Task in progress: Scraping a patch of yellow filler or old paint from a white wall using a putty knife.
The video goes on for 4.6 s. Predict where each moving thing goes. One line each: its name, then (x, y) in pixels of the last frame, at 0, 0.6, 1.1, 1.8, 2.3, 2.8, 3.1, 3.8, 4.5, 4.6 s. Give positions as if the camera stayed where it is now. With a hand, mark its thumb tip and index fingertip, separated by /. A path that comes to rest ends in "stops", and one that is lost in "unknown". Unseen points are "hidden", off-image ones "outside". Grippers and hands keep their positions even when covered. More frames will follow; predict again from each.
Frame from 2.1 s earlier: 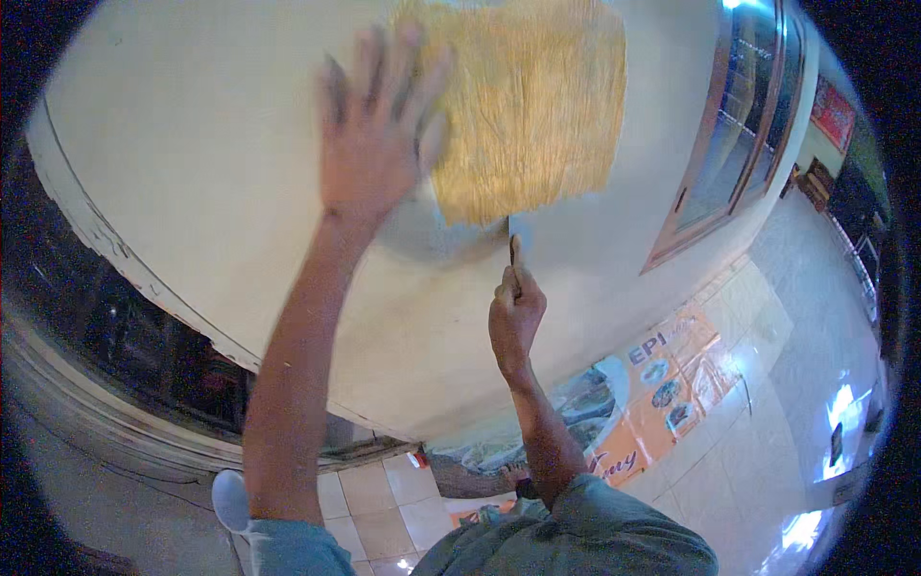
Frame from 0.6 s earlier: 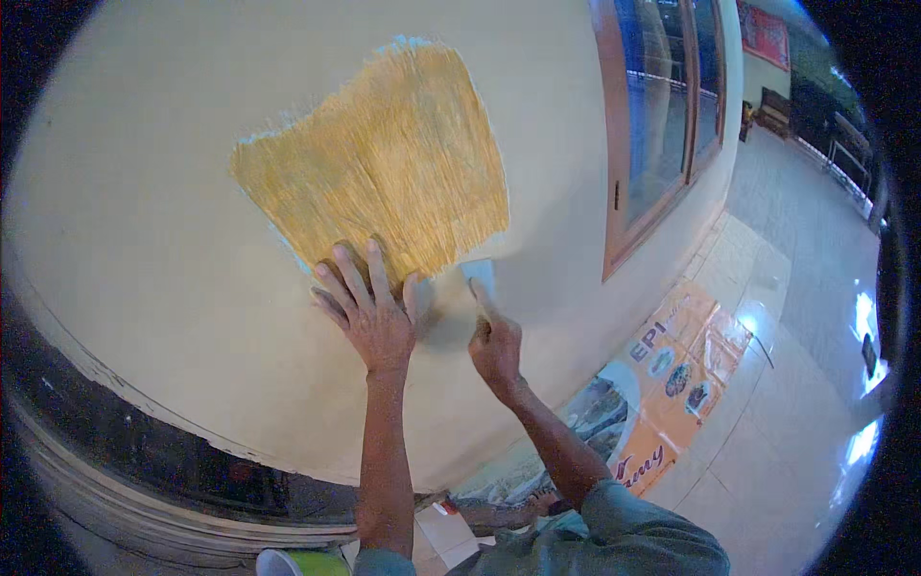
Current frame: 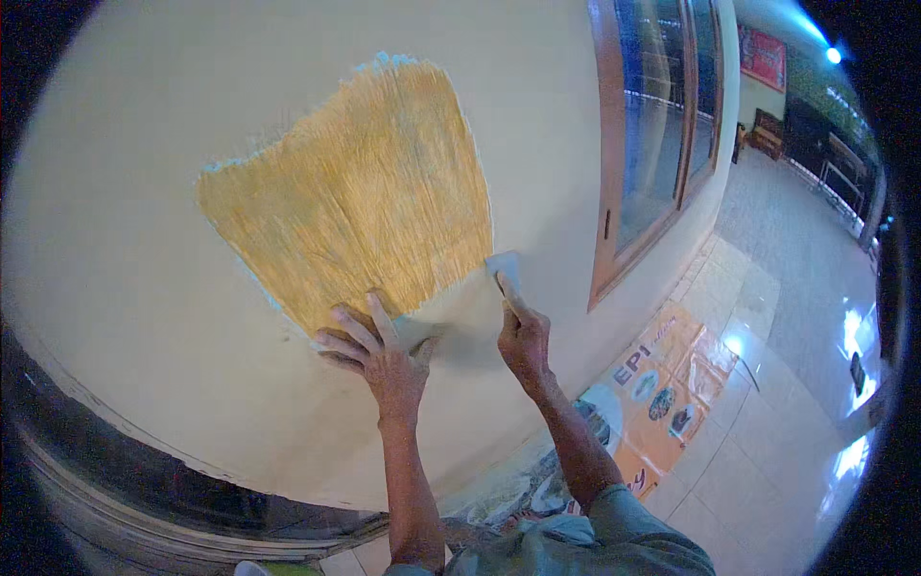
metal putty knife: (507, 279) (507, 242) (515, 241) (515, 260) (513, 241) (495, 191) (506, 210) (470, 145) (482, 194) (484, 194)
left hand: (430, 339)/(367, 296) (442, 319)/(396, 270) (458, 245)/(426, 137) (441, 246)/(420, 131) (438, 246)/(418, 134) (443, 253)/(413, 133) (439, 258)/(405, 139) unknown
right hand: (506, 306)/(503, 268) (509, 281)/(505, 238) (521, 272)/(512, 236) (520, 303)/(510, 262) (520, 271)/(508, 235) (513, 229)/(494, 190) (515, 241)/(498, 201) (486, 196)/(463, 141) (496, 233)/(476, 190) (499, 232)/(477, 190)

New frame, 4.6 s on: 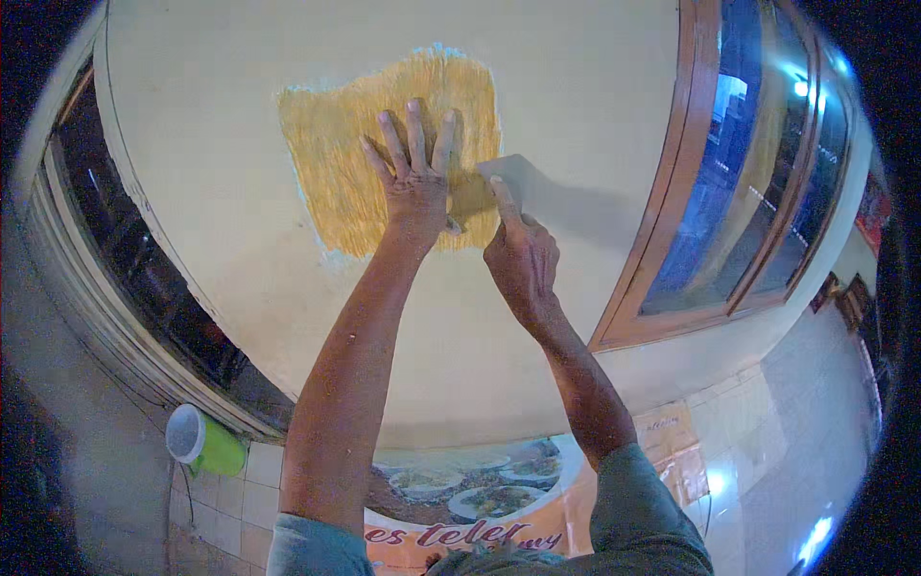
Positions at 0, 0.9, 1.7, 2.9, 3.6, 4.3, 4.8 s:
metal putty knife: (505, 189) (492, 135) (527, 118) (524, 168) (524, 153) (529, 138) (520, 113)
right hand: (506, 227)/(498, 182) (490, 185)/(484, 130) (515, 172)/(521, 126) (510, 208)/(517, 160) (498, 192)/(519, 137) (506, 196)/(522, 149) (501, 171)/(520, 121)

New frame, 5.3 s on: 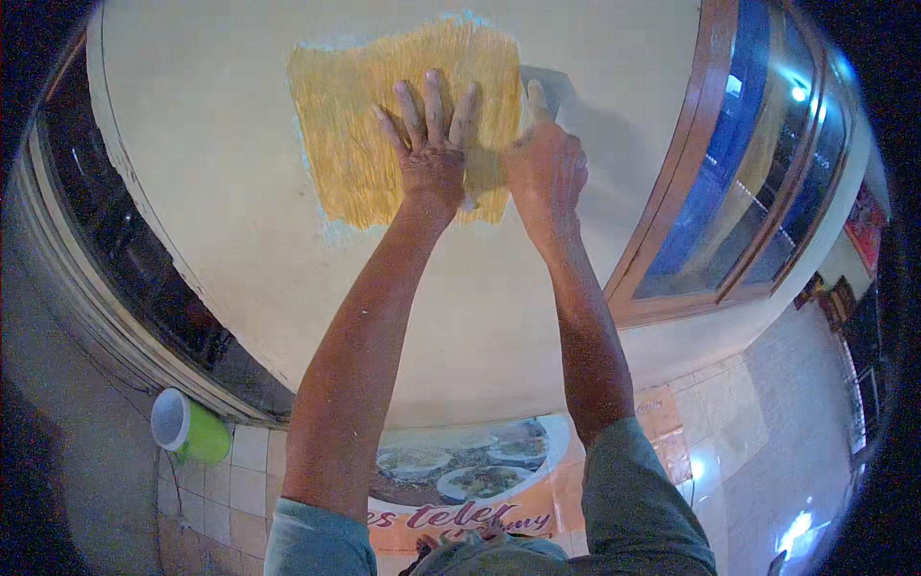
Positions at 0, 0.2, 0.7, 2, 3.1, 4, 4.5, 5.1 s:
metal putty knife: (543, 101) (537, 149) (546, 127) (538, 127) (551, 61) (542, 54) (530, 55) (532, 204)
right hand: (525, 150)/(543, 107) (518, 179)/(531, 146) (517, 157)/(529, 146) (511, 157)/(525, 142) (536, 110)/(547, 85) (521, 107)/(535, 90) (522, 113)/(527, 76) (520, 251)/(524, 205)

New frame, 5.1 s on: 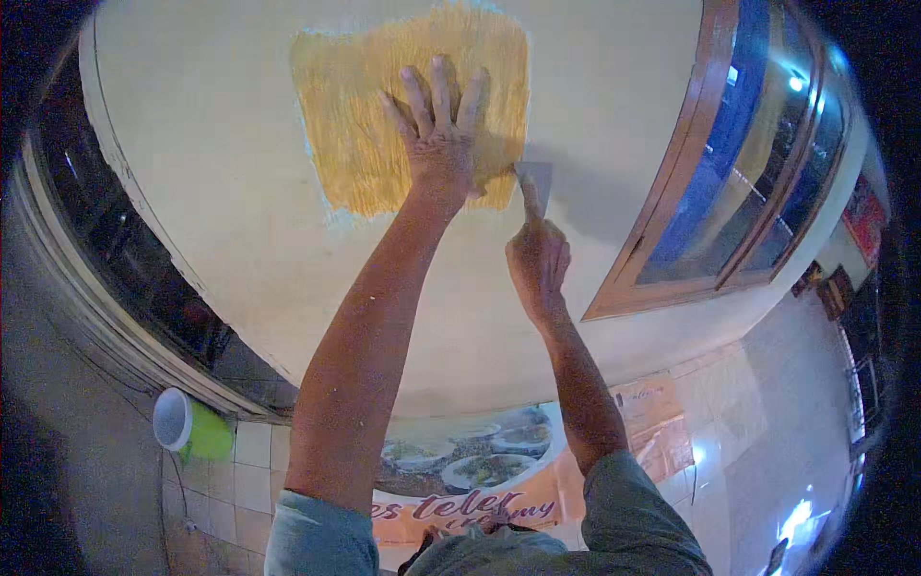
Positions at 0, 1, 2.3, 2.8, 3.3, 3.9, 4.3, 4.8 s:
metal putty knife: (534, 192) (520, 236) (529, 161) (519, 152) (517, 136) (516, 161) (536, 110) (502, 202)
left hand: (477, 184)/(479, 77) (472, 185)/(477, 80) (466, 182)/(472, 75) (460, 190)/(461, 79) (460, 189)/(456, 76) (463, 190)/(455, 80) (465, 182)/(468, 97) (490, 240)/(488, 242)
right hand: (523, 239)/(526, 193) (509, 268)/(520, 224) (524, 214)/(523, 161) (514, 206)/(517, 155) (510, 186)/(511, 133) (505, 206)/(514, 149) (516, 141)/(525, 123) (497, 205)/(488, 226)

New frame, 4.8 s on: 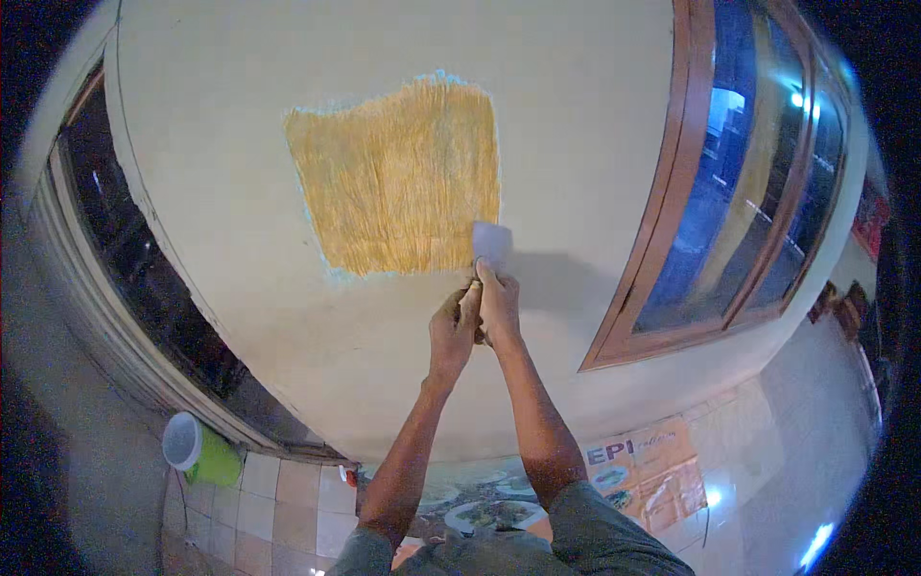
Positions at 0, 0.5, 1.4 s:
metal putty knife: (488, 259) (488, 257) (477, 283)
left hand: (474, 296)/(475, 297) (487, 276)/(496, 294) (482, 303)/(491, 328)
right hand: (483, 262)/(474, 282) (503, 74)/(515, 35) (499, 65)/(518, 22)

